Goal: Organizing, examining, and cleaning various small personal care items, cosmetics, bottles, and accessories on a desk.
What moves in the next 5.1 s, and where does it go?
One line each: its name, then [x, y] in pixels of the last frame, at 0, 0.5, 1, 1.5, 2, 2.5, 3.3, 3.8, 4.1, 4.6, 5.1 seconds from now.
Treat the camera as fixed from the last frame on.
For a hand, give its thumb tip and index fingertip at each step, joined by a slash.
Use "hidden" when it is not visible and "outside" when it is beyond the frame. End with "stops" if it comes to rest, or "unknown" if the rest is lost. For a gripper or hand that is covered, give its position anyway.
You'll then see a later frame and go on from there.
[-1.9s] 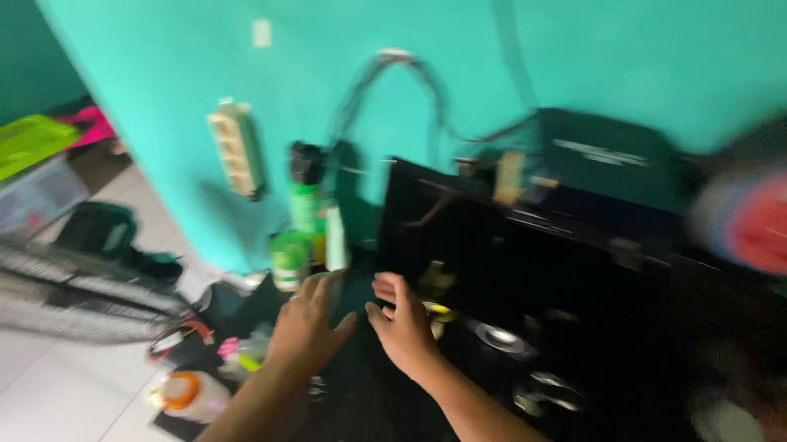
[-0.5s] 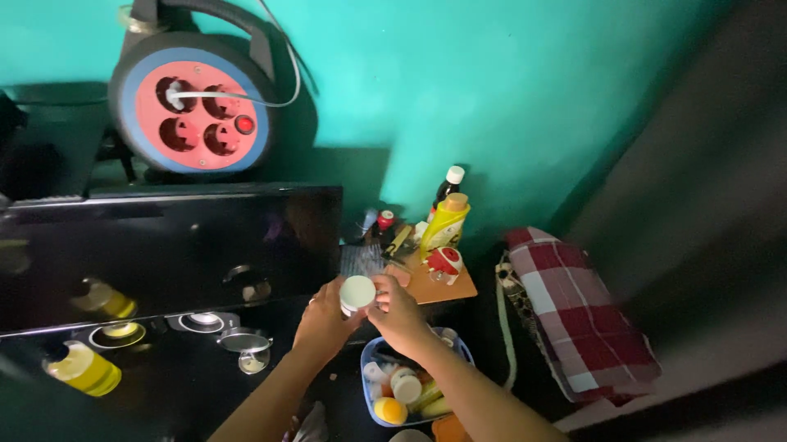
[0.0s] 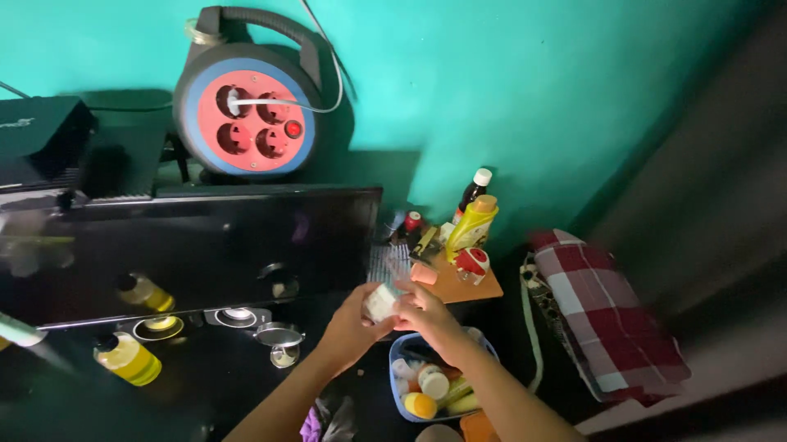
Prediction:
white round jar: [381, 303] [373, 332] [316, 353] [140, 414] outside outside outside stops
small peach container: [423, 273] [423, 273] [423, 273] [423, 273] [423, 273] [423, 273] [423, 273] hidden hidden hidden [444, 268]
left hand: [394, 323]/[381, 289] [354, 306]/[371, 323] [294, 337]/[319, 347] [91, 413]/[117, 400] outside outside [401, 317]/[401, 301] [439, 268]/[431, 213] [413, 244]/[417, 218] [407, 235]/[408, 215] [433, 232]/[436, 209]
right hand: [398, 306]/[396, 286] [373, 332]/[375, 322] [291, 376]/[316, 337] outside/[103, 404] outside outside [406, 310]/[406, 294] [439, 291]/[438, 278] [441, 283]/[437, 267] [438, 284]/[436, 274] [439, 281]/[445, 263]

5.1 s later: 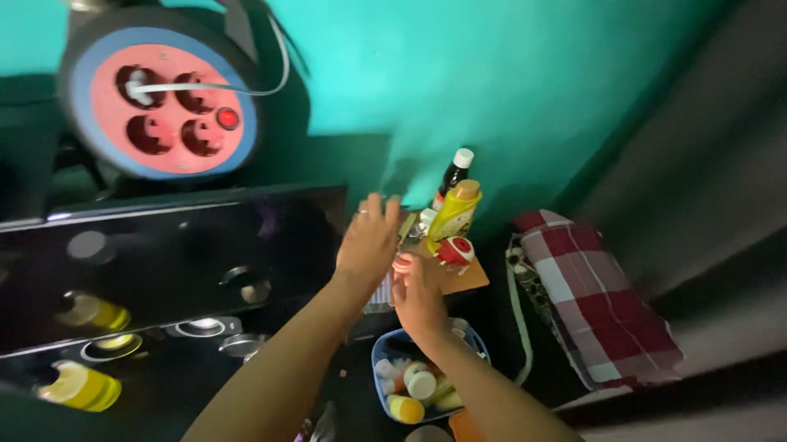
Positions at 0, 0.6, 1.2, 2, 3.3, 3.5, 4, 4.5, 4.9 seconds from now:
small peach container: [402, 263] [203, 375] outside hidden hidden hidden outside stops
blue-capped roll-on bottle: hidden [92, 370] outside outside stops
yellow lotion bottle: [454, 211] [454, 211] [454, 211] [454, 211] [455, 219] [451, 215] [336, 289] outside outside
red plug-in mosquito repeller: [455, 252] [455, 252] [455, 252] [455, 252] [454, 262] [464, 265] [370, 302] [126, 438] [59, 435]
left hand: [385, 226]/[387, 199] [135, 397]/[120, 369] outside outside [467, 232]/[454, 206] [462, 219]/[449, 192] [334, 322]/[316, 289] outside outside
right hand: [397, 278]/[402, 258] [182, 399]/[186, 360] outside outside [450, 275]/[465, 244] [462, 271]/[473, 244] [366, 316]/[362, 282] outside/[78, 441] outside

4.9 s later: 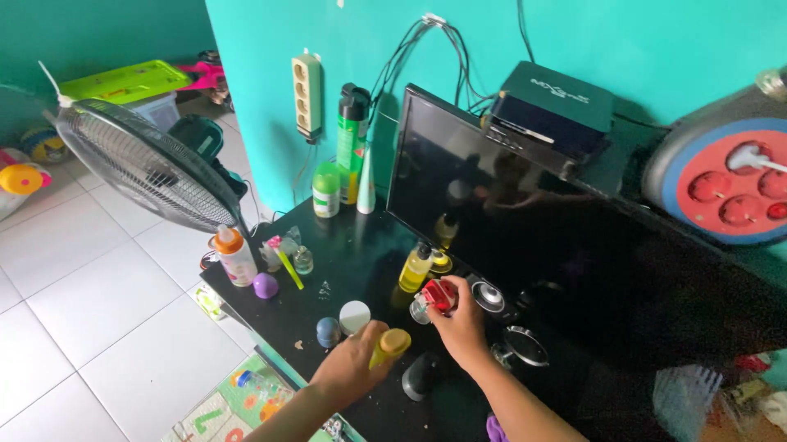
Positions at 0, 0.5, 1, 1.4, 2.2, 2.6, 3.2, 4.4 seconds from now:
yellow lotion bottle: [389, 349] [383, 362] [382, 361] [384, 382] stops
red plug-in mosquito repeller: [435, 298] [416, 303] [361, 258] [347, 236] [347, 230] [340, 223] stops
white plug adapter: [775, 406] [775, 406] [775, 406] [775, 406] [775, 406] [775, 406] [775, 406] outside
left hand: [390, 359]/[384, 330] [379, 376]/[380, 343] [371, 373]/[374, 326] [332, 282]/[324, 254] [341, 234]/[335, 214] [331, 237]/[323, 208] [650, 374]/[638, 351] outside
right hand: [428, 306]/[444, 278] [413, 311]/[418, 279] [351, 262]/[360, 238] [340, 243]/[338, 218] [330, 222]/[335, 202] [356, 221]/[346, 194] [628, 364]/[636, 358] outside

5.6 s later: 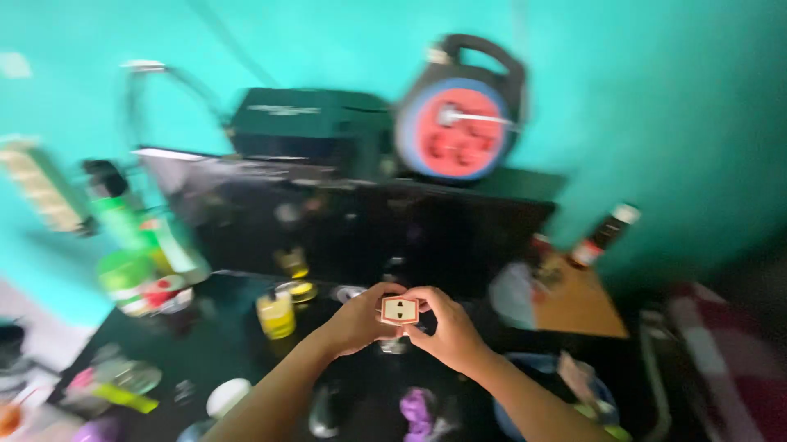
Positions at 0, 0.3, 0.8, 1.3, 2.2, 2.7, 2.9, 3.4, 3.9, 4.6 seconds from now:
white plug adapter: [398, 311] [250, 315] [167, 337] [187, 325] stops
brown syrup bottle with white cap: [603, 237] [603, 237] [603, 237] [603, 237] [603, 237] [603, 237] [603, 237] [603, 237] [614, 236] [632, 254]
small red-capped bottle: [540, 249] [540, 249] [540, 249] [540, 249] [540, 249] [540, 249] [540, 249] [540, 249] [556, 243] [559, 233]
left hand: [401, 334]/[402, 292] [258, 331]/[247, 300] [161, 356]/[136, 333] [162, 339]/[153, 320] [167, 320]/[149, 301] [337, 299]/[329, 279] [439, 313]/[435, 291] [573, 292]/[570, 261] [562, 263]/[546, 230] [570, 245]/[550, 222]
right hand: [405, 328]/[406, 297] [253, 332]/[249, 302] [165, 364]/[167, 328] [175, 345]/[176, 326] [186, 328]/[192, 303] [343, 299]/[338, 285] [441, 315]/[432, 303] [591, 279]/[591, 275] [600, 241]/[616, 235] [620, 261]/[632, 250]

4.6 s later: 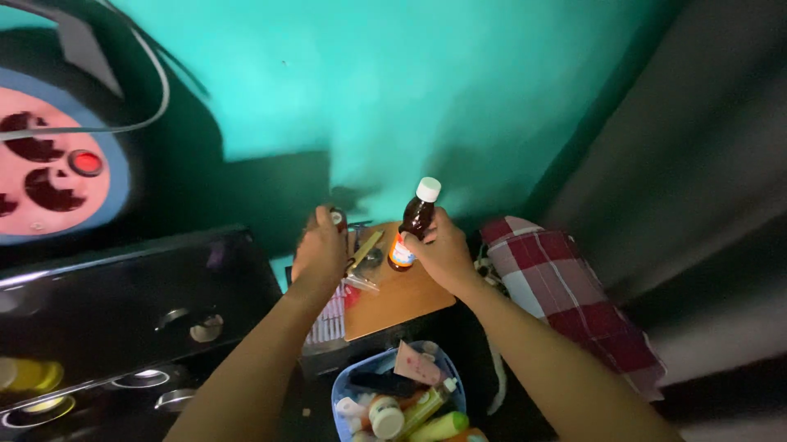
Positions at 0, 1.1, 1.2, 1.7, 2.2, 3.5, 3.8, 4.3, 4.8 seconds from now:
brown syrup bottle with white cap: [413, 225] outside outside outside outside hidden hidden hidden outside
small red-capped bottle: [337, 222] outside outside hidden hidden hidden hidden hidden hidden
clear striped plastic packet: [327, 317] [327, 317] [327, 317] [327, 317] hidden [324, 319] [332, 315] [325, 346] [315, 383]
left hand: [353, 232]/[326, 210] outside outside outside outside [329, 354]/[319, 344] [329, 347]/[316, 345] [318, 374]/[316, 373] [310, 405]/[317, 395]
right hand: [404, 237]/[416, 216] outside outside outside outside [356, 335]/[359, 335] [352, 328]/[363, 336] [352, 365]/[356, 362] [344, 322]/[353, 319]

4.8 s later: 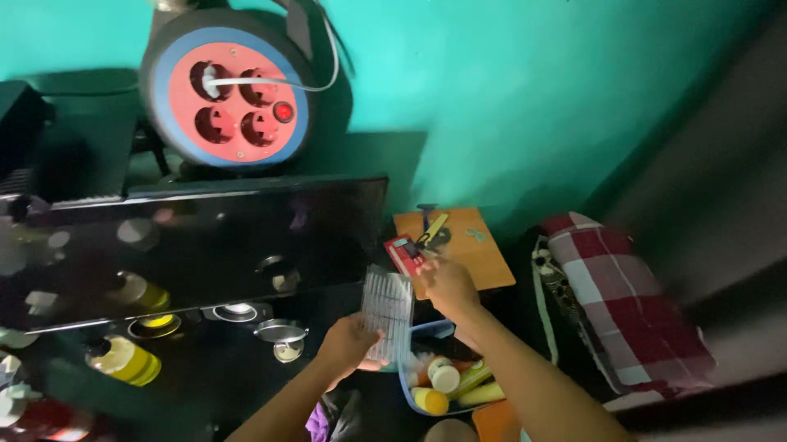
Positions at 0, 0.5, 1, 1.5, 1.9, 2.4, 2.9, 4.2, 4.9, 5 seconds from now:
clear striped plastic packet: [386, 317] [357, 330] [357, 312] [355, 315] [349, 323] [354, 340] [376, 350] [402, 307] [429, 300] [430, 301]
red and white card pack: [406, 255] [394, 264] [376, 320] [374, 344] [370, 354] [363, 358] [440, 345] [448, 347] stops
left hand: [381, 333]/[385, 328] [352, 341]/[356, 342] [363, 336]/[369, 326] [359, 335]/[373, 336] [347, 345]/[354, 346] [347, 347]/[358, 354] [366, 345]/[376, 348] [392, 302]/[399, 300] [416, 294]/[422, 296] [419, 292]/[428, 294]
right hand: [415, 272]/[420, 273] [406, 271]/[417, 271] [407, 314]/[417, 314] [406, 329]/[411, 327] [392, 324]/[385, 324] [373, 343]/[376, 331] [452, 321]/[446, 310] [456, 238]/[462, 220] [484, 234]/[478, 226] [482, 235]/[477, 227]

